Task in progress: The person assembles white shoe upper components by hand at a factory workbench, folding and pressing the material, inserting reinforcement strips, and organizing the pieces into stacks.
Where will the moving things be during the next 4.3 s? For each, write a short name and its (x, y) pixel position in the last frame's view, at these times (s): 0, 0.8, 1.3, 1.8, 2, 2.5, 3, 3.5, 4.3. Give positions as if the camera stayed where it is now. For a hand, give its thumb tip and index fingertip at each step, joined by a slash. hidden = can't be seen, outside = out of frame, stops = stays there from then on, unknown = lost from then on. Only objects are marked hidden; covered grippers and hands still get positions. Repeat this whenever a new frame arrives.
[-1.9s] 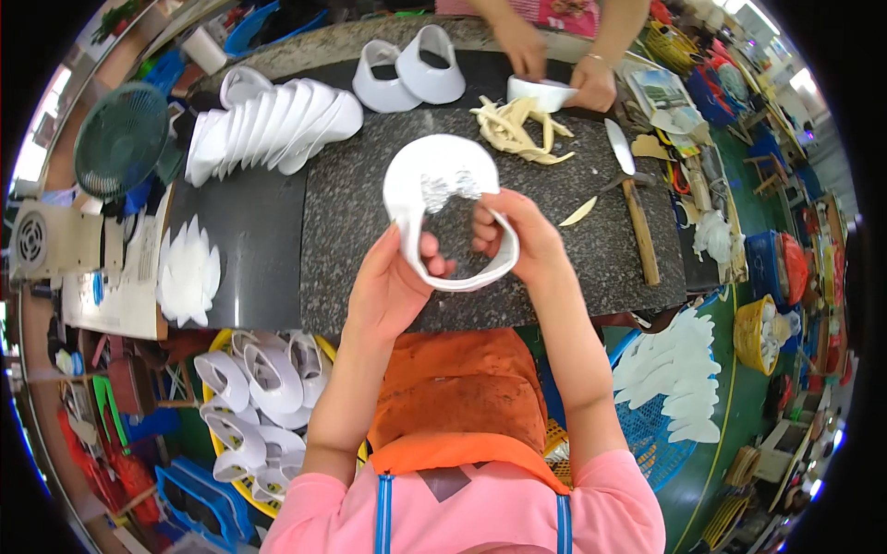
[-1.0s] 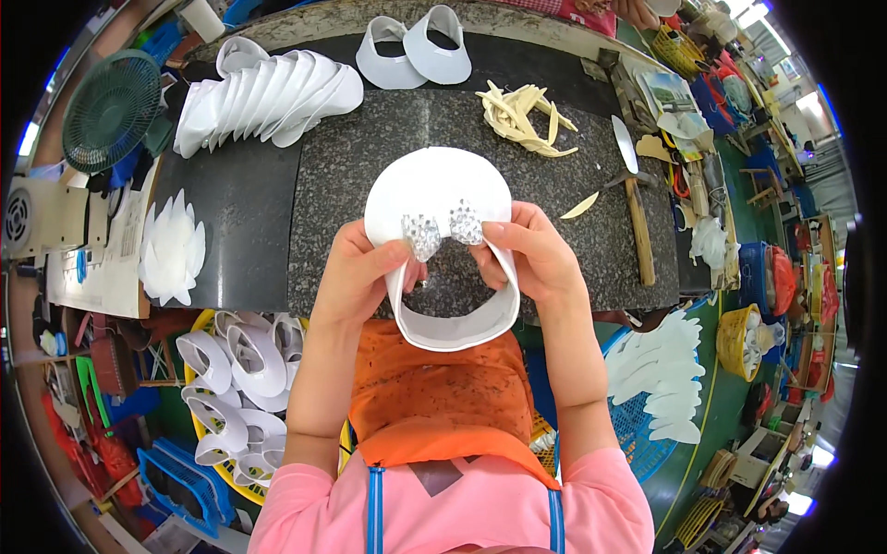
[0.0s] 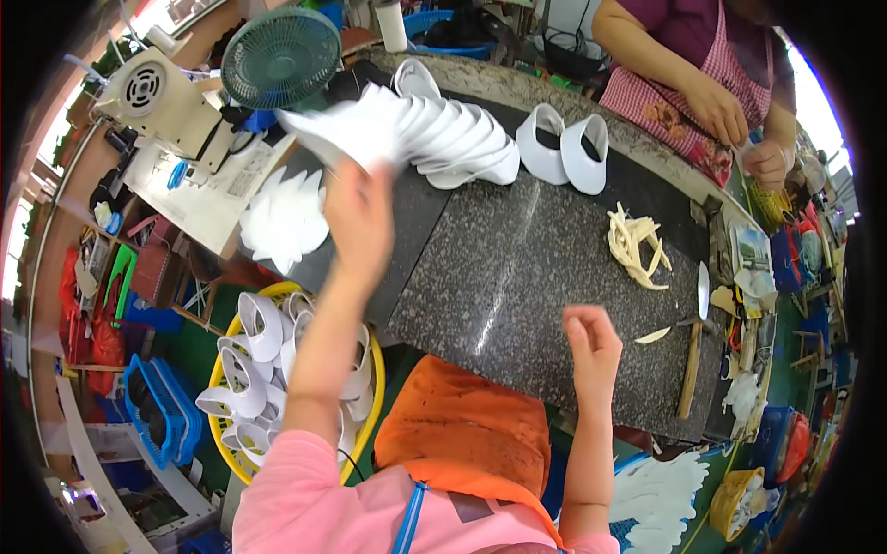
plain white shoe upper: (585, 155) (585, 155) (585, 106) (526, 296) (550, 336) (370, 217) (384, 237) stops
plain white shoe upper: (542, 145) (542, 145) (571, 154) (465, 285) (478, 303) (532, 304) (548, 305) (557, 298) (568, 336)
white shoe upper marked 25: (416, 80) (416, 80) (416, 80) (416, 80) (416, 80) (416, 80) (410, 84) (424, 47) (581, 213)
left hand: (379, 165)/(372, 169) (444, 92)/(430, 80) (590, 122)/(576, 104) (520, 357)/(514, 329) (520, 381)/(520, 367) (393, 266)/(377, 229) (398, 75)/(388, 73) (416, 44)/(395, 41) (528, 210)/(535, 144)
right hand: (568, 323)/(568, 316) (526, 340)/(530, 341) (516, 343)/(523, 343) (557, 270)/(529, 265) (538, 304)/(531, 280) (562, 298)/(561, 274) (573, 331)/(577, 286) (567, 331)/(579, 289) (629, 303)/(681, 260)

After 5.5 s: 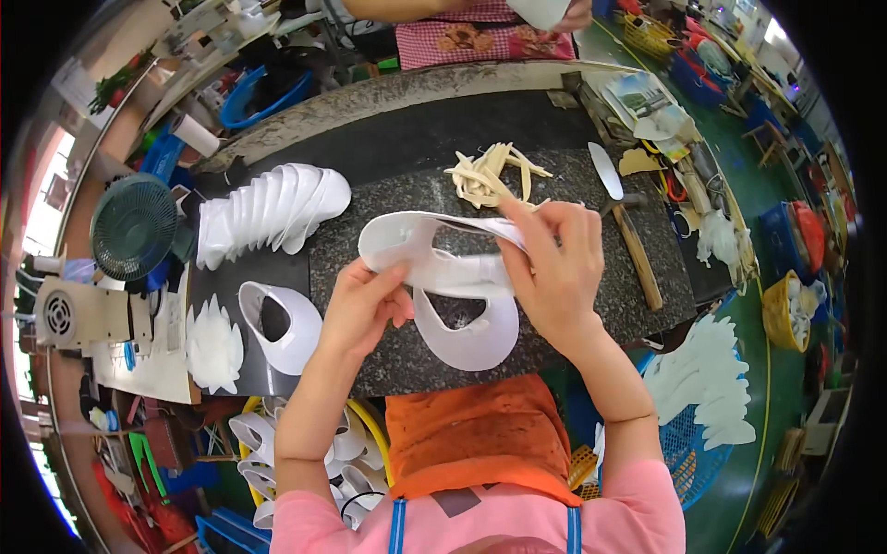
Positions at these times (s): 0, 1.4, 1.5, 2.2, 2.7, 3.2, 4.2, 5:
plain white shoe upper: (467, 327) (467, 327) (467, 327) (467, 327) (462, 300) (451, 325) (459, 318) (459, 318)
white shoe upper marked 25: (441, 249) (350, 237) (357, 210) (375, 209) (385, 213) stops
white reinforcement strip: hidden hidden hidden hidden hidden (603, 413) (641, 395) (591, 396)
left hand: (401, 268)/(408, 257) (322, 257)/(308, 234) (322, 231)/(314, 204) (353, 235)/(350, 209) (475, 339)/(474, 293) (449, 355)/(468, 303) (607, 435)/(620, 425) (539, 439)/(546, 419)
right hand: (512, 234)/(514, 215) (398, 213)/(389, 211) (400, 193)/(391, 186) (415, 218)/(419, 212) (664, 336)/(652, 343) (619, 405)/(623, 404) (651, 402)/(648, 404) (607, 405)/(606, 395)

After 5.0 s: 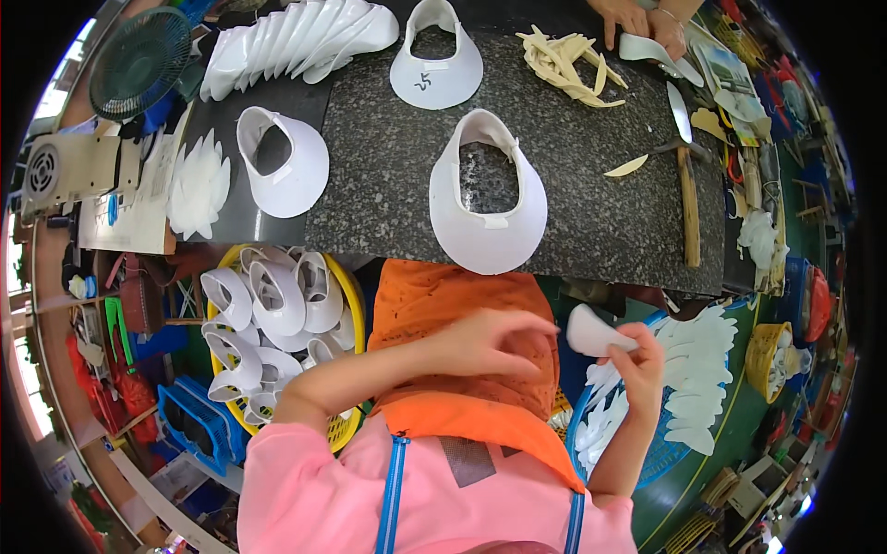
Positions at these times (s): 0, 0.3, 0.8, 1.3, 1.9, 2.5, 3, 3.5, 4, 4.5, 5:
plain white shoe upper: (488, 197) (488, 197) (488, 197) (488, 197) (499, 192) (508, 186) stops
white reinforcement strip: (599, 334) (465, 341) (457, 322) (477, 309) (497, 249) (477, 319) (512, 237) (508, 236) hidden hidden hidden
bunch of white reinforcement pieces: (600, 432) (600, 432) (600, 432) (600, 432) (600, 432) (600, 432) (600, 432) (600, 432) (600, 432) (589, 441) (577, 450)
left hand: (537, 362)/(548, 342) (421, 204)/(420, 193) (413, 185)/(412, 184) (445, 323)/(434, 296) (462, 286)/(456, 195) (446, 323)/(449, 216) (479, 229)/(476, 193) (478, 229)/(479, 215) (485, 320)/(503, 321) (547, 402)/(570, 405) (565, 445)/(579, 426)
right hand: (611, 350)/(614, 338) (499, 328)/(508, 321) (486, 311)/(492, 306) (516, 310)/(519, 301) (534, 270)/(535, 259) (522, 304)/(527, 295) (549, 234)/(556, 233) (543, 232)/(556, 233) (559, 350)/(559, 349) (619, 413)/(615, 418) (605, 403)/(600, 402)

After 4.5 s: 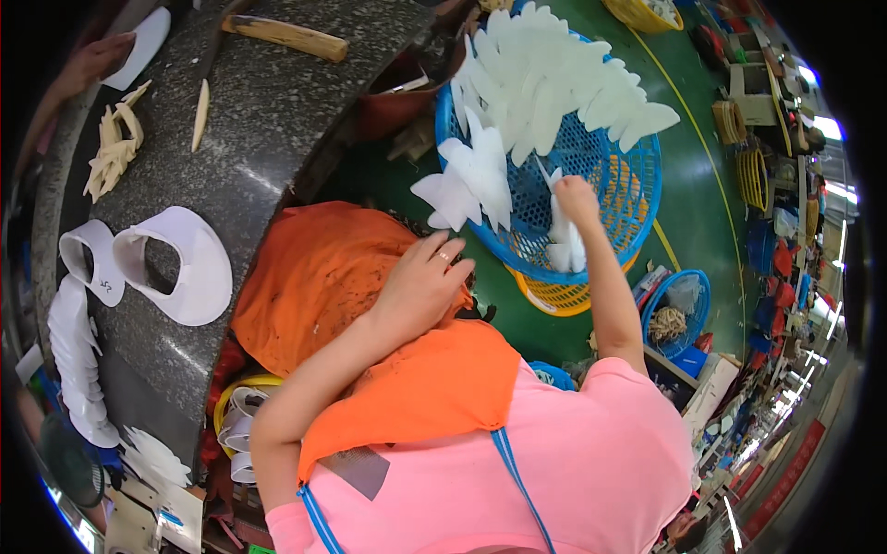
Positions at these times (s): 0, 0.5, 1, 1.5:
bunch of white reinforcement pieces: (564, 231) (554, 263) (607, 177) outside
left hand: (451, 282)/(471, 260) (531, 277)/(526, 246) (489, 255)/(500, 242) (488, 210)/(458, 151)
right hand: (556, 184)/(561, 188) (524, 200)/(522, 202) (655, 167)/(653, 167) (634, 25)/(624, 1)

